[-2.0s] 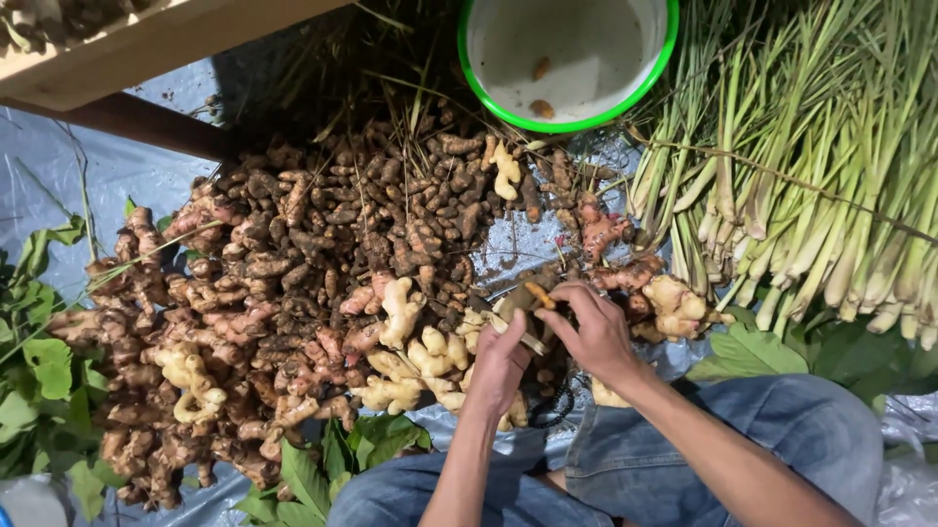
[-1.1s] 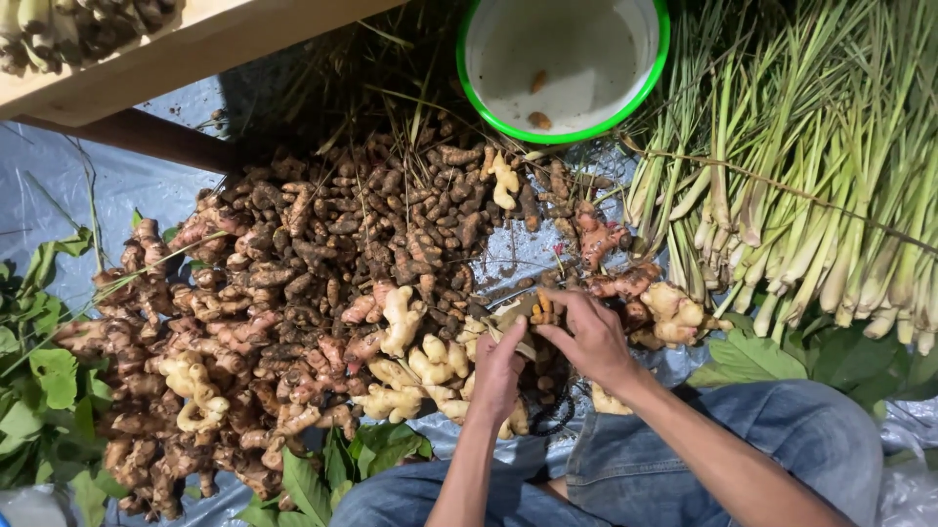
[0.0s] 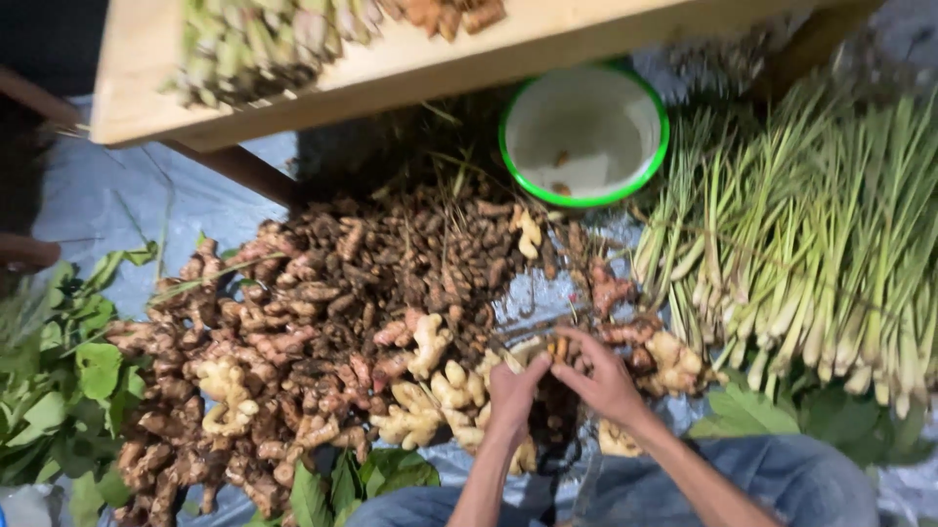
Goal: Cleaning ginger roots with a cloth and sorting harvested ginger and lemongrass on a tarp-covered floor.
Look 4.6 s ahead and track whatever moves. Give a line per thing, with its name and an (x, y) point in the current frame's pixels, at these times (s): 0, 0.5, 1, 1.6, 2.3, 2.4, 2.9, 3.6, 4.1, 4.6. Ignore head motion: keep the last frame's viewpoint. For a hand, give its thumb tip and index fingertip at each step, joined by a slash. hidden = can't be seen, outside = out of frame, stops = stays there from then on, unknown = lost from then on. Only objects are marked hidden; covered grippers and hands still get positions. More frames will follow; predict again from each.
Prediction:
stained beige cloth: (520, 356) (481, 388) (449, 388) (419, 390) (478, 357) (479, 358) (467, 355) (511, 408) (643, 448) (582, 445)
knobby orange turmeric root: (560, 348) (533, 377) (510, 371) (449, 209) (371, 21) (369, 21) (342, 29) hidden hidden hidden
left hand: (542, 359)/(538, 373) (504, 382)/(510, 391) (466, 395)/(474, 372) (428, 369)/(444, 388) (469, 341)/(482, 339) (470, 341)/(483, 338) (463, 343)/(477, 340) (532, 431)/(553, 458) outside (589, 464)/(534, 443)
right hand: (555, 369)/(555, 326) (540, 385)/(541, 365) (512, 379)/(520, 372) (461, 228)/(465, 225) (363, 29)/(372, 39) (362, 27)/(374, 33) (324, 68)/(351, 29) (605, 405)/(570, 383) (654, 391)/(607, 392) (643, 426)/(643, 401)

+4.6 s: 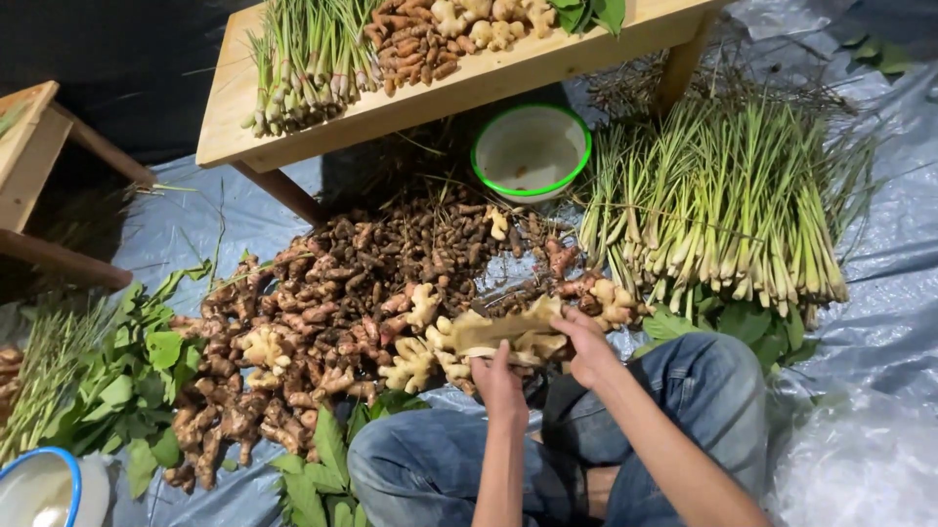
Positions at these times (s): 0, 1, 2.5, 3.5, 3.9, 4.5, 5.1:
stained beige cloth: (510, 332) (576, 324) (579, 317) (595, 343) stops
left hand: (508, 330)/(481, 341) (594, 345)/(579, 310) (632, 363)/(614, 327) (509, 312)/(504, 298) (512, 302)/(511, 298) (499, 300)/(498, 292) (512, 303)/(502, 287)
right hand: (547, 311)/(552, 305) (610, 315)/(591, 315) (617, 309)/(576, 309) (629, 308)/(594, 308) (619, 309)/(588, 310) stops

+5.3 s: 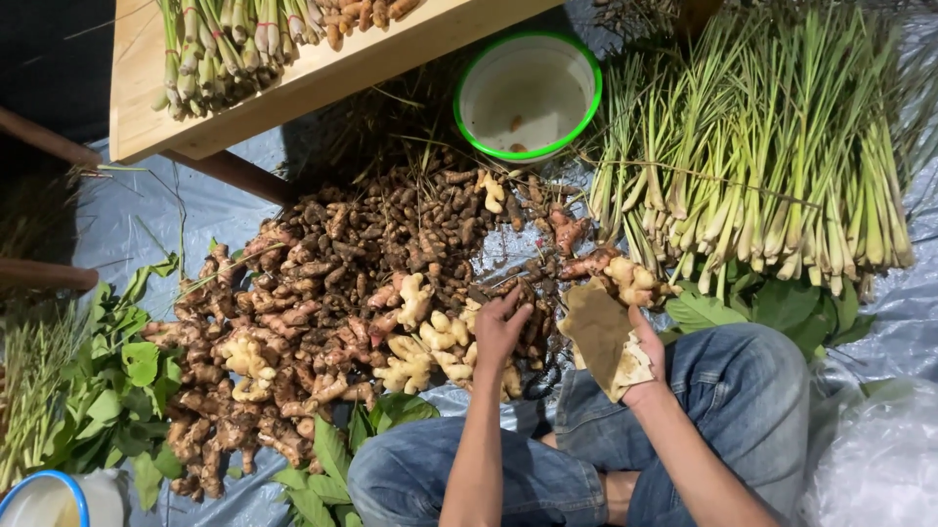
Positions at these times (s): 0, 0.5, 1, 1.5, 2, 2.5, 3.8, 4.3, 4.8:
stained beige cloth: (604, 340) (604, 340) (603, 341) (602, 341) (602, 341) (600, 335) (591, 360) stops
left hand: (529, 310)/(520, 290) (525, 310)/(524, 301) (516, 302)/(519, 297) (507, 298)/(503, 288) (522, 310)/(528, 289) (528, 306)/(520, 302) (545, 358)/(547, 359) stops
right hand: (633, 297)/(598, 297) (632, 295)/(597, 296) (630, 296)/(597, 298) (630, 297)/(596, 297) (631, 299)/(596, 300) (629, 294)/(595, 295) (561, 356)/(565, 349) (560, 359)/(565, 351) (563, 352)/(567, 345)

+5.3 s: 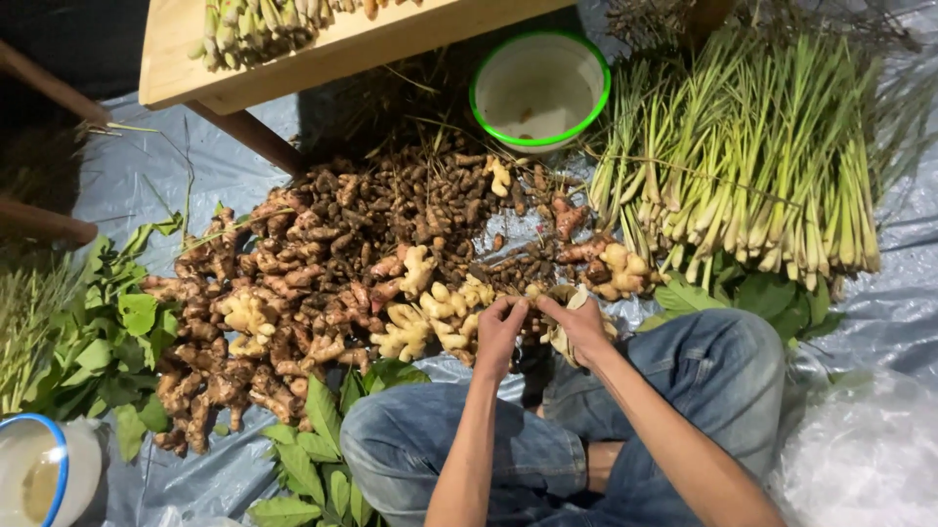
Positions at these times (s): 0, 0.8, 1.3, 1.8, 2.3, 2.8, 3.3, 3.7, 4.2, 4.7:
stained beige cloth: (567, 315) (554, 300) (540, 302) (533, 305) (528, 314) (521, 312) (523, 314) (512, 287) (471, 144) (452, 6)
small slender turmeric root: (525, 300) (519, 281) (508, 290) (501, 301) (502, 303) (494, 302) (492, 300) (476, 284) (437, 112) outside
left hand: (525, 302)/(530, 307) (509, 288)/(516, 283) (508, 303)/(507, 287) (496, 304)/(503, 299) (495, 303)/(503, 303) (484, 296)/(491, 310) (477, 293)/(485, 311) (466, 280)/(469, 295) (403, 247)/(408, 224) (399, 227)/(390, 191)
right hand: (541, 298)/(548, 296) (529, 283)/(532, 285) (515, 287)/(521, 290) (510, 300)/(519, 296) (508, 301)/(520, 299) (498, 307)/(509, 298) (505, 297)/(511, 296) (480, 296)/(492, 284) (442, 123)/(457, 107) outside

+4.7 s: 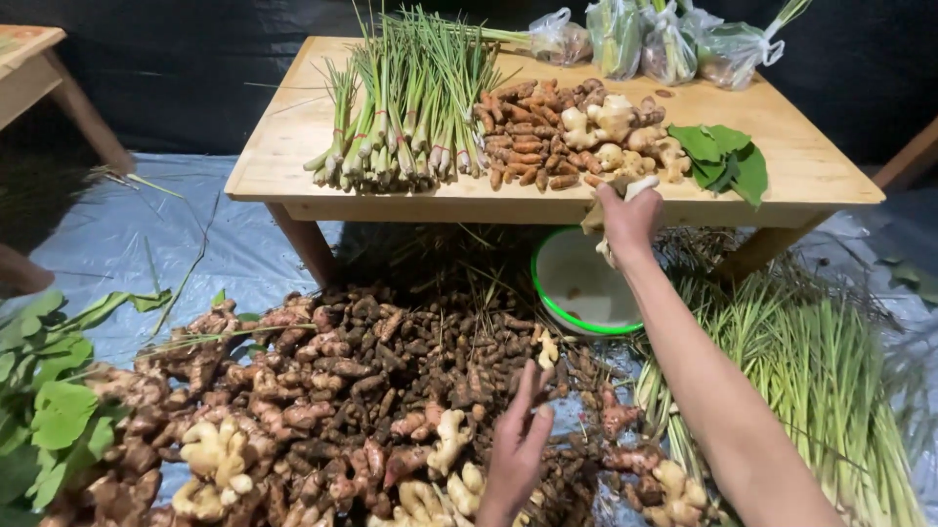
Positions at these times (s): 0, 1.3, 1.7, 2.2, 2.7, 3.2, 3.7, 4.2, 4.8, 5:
stained beige cloth: (616, 209) (650, 434) (641, 428) (636, 425) (636, 424) (628, 426) (627, 423) (624, 423) (617, 427) (617, 426)
left hand: (553, 408)/(534, 360) (577, 443)/(574, 438) (576, 433)/(578, 424) (589, 446)/(592, 432) (595, 430)/(597, 424) (610, 426)/(611, 417) (605, 428)/(607, 429) (592, 418)/(596, 441) (602, 430)/(601, 427) (600, 428)/(602, 430)
right hand: (602, 192)/(606, 198) (654, 404)/(646, 407) (653, 404)/(646, 406) (653, 404)/(644, 406) (638, 406)/(632, 404) (611, 427)/(610, 418) (611, 428)/(614, 428) (608, 419)/(607, 419) stops

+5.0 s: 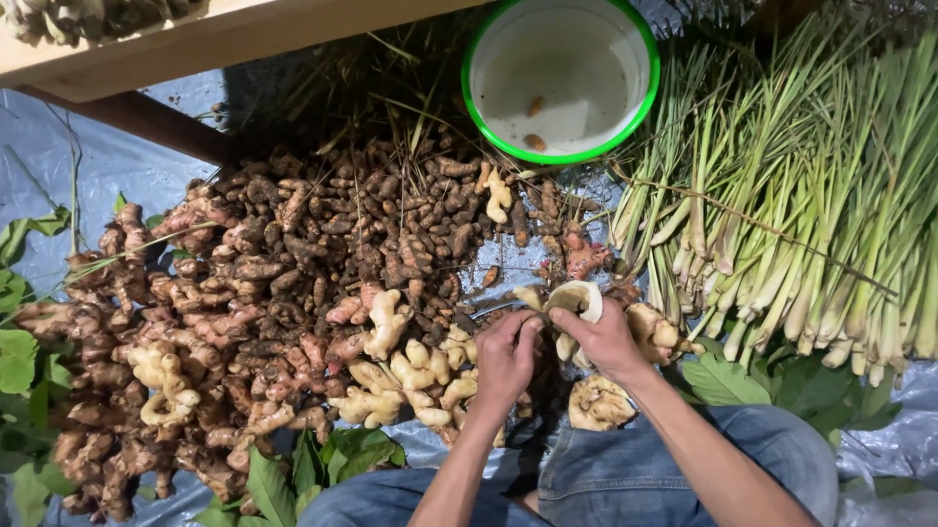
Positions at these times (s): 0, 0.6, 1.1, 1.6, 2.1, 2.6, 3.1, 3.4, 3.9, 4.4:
left hand: (538, 319)/(542, 320) (533, 318)/(538, 314) (525, 315)/(539, 324) (523, 314)/(531, 302) (521, 311)/(531, 319) (513, 308)/(530, 331) (530, 318)/(536, 308) (522, 314)/(534, 316) (527, 317)/(531, 308) (515, 311)/(526, 312)

